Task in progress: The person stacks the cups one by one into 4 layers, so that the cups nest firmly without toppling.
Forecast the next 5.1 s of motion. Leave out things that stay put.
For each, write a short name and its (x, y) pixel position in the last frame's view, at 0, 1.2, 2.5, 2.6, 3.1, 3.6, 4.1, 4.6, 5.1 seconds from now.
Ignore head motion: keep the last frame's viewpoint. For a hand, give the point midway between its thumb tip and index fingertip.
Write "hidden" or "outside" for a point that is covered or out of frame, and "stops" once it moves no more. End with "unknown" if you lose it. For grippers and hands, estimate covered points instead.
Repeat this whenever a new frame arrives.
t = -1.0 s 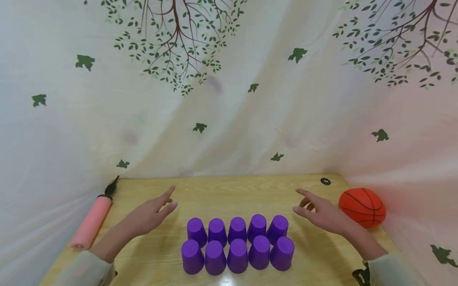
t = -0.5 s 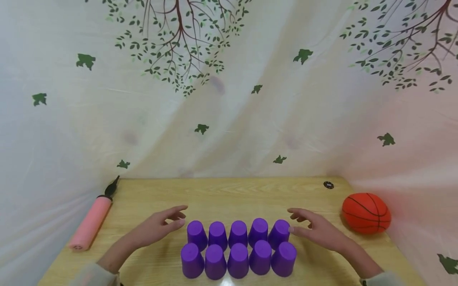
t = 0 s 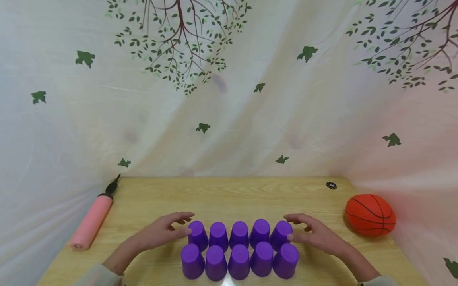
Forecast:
purple plastic cup: (281, 234) (278, 214) (240, 208) (239, 208) stops
left hand: (193, 221) (197, 226) (200, 227) (200, 227) (199, 229) stops
right hand: (288, 225) (279, 206) (241, 200) (240, 201) (237, 201) (236, 202) (236, 202) (248, 198) (262, 218)

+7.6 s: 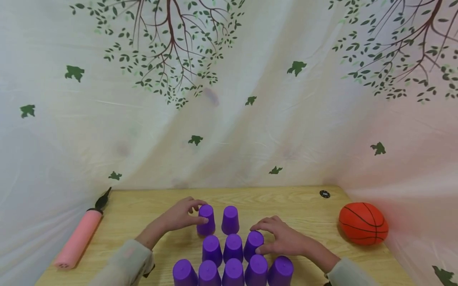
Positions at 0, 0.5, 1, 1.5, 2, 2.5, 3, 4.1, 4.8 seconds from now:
purple plastic cup: (253, 245) (254, 245) (256, 245) (257, 244) (256, 239) (256, 235) (255, 230) (250, 223) (250, 221)
left hand: (209, 213) (212, 213) (214, 214) (214, 215) (214, 215) (214, 215) (212, 216) (198, 228) (197, 232)
right hand: (254, 241) (254, 243) (256, 243) (257, 241) (257, 232) (257, 227) (256, 223) (251, 216) (250, 215)

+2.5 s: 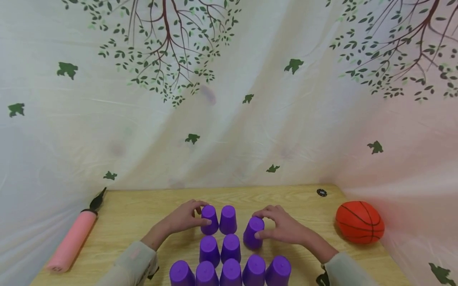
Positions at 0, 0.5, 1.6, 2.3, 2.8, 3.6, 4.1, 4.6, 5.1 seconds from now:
purple plastic cup: (253, 233) (252, 229) (248, 221) stops
left hand: (211, 214) (209, 215) (195, 226) (194, 231) (197, 233) (202, 236) stops
right hand: (255, 226) (253, 221) (248, 215) stops

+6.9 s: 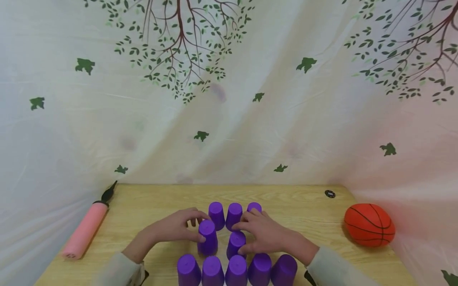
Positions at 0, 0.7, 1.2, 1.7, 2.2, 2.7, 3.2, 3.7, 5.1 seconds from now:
purple plastic cup: (208, 238) (194, 219) stops
purple plastic cup: (236, 245) (236, 245) (236, 243) (237, 243) (239, 241) (240, 242) (243, 241) (248, 228) (246, 200)
left hand: (209, 229) (195, 212) (197, 210) (197, 211) (199, 211) (199, 211) (199, 212) (196, 211) (178, 254)
right hand: (236, 241) (236, 241) (236, 242) (238, 240) (239, 239) (240, 239) (244, 238) (249, 224) (248, 195)

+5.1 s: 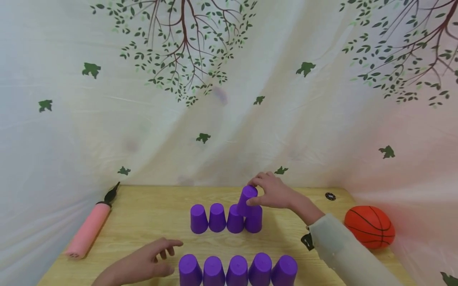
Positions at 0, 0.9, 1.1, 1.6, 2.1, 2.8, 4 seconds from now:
purple plastic cup: (190, 271) (190, 271) (190, 271) (190, 271) (190, 271) (190, 270) (189, 257)
left hand: (180, 254) (187, 265) (189, 266) (190, 268) (192, 266) (192, 266) (190, 252)
right hand: (249, 197) (250, 196) (250, 196) (250, 196) (250, 194) (250, 194) (275, 200)

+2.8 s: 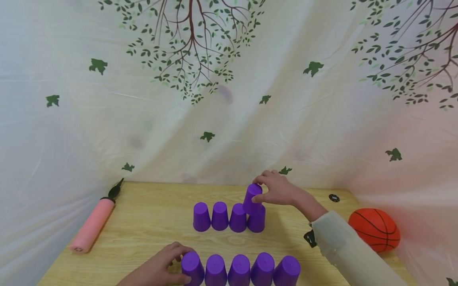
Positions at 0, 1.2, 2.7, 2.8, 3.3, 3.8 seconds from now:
purple plastic cup: (192, 269) (192, 255) (206, 197) stops
left hand: (195, 265) (193, 250) (208, 195) (209, 194) stops
right hand: (254, 194) (280, 200) (289, 262) (289, 262) (286, 266) (286, 268)

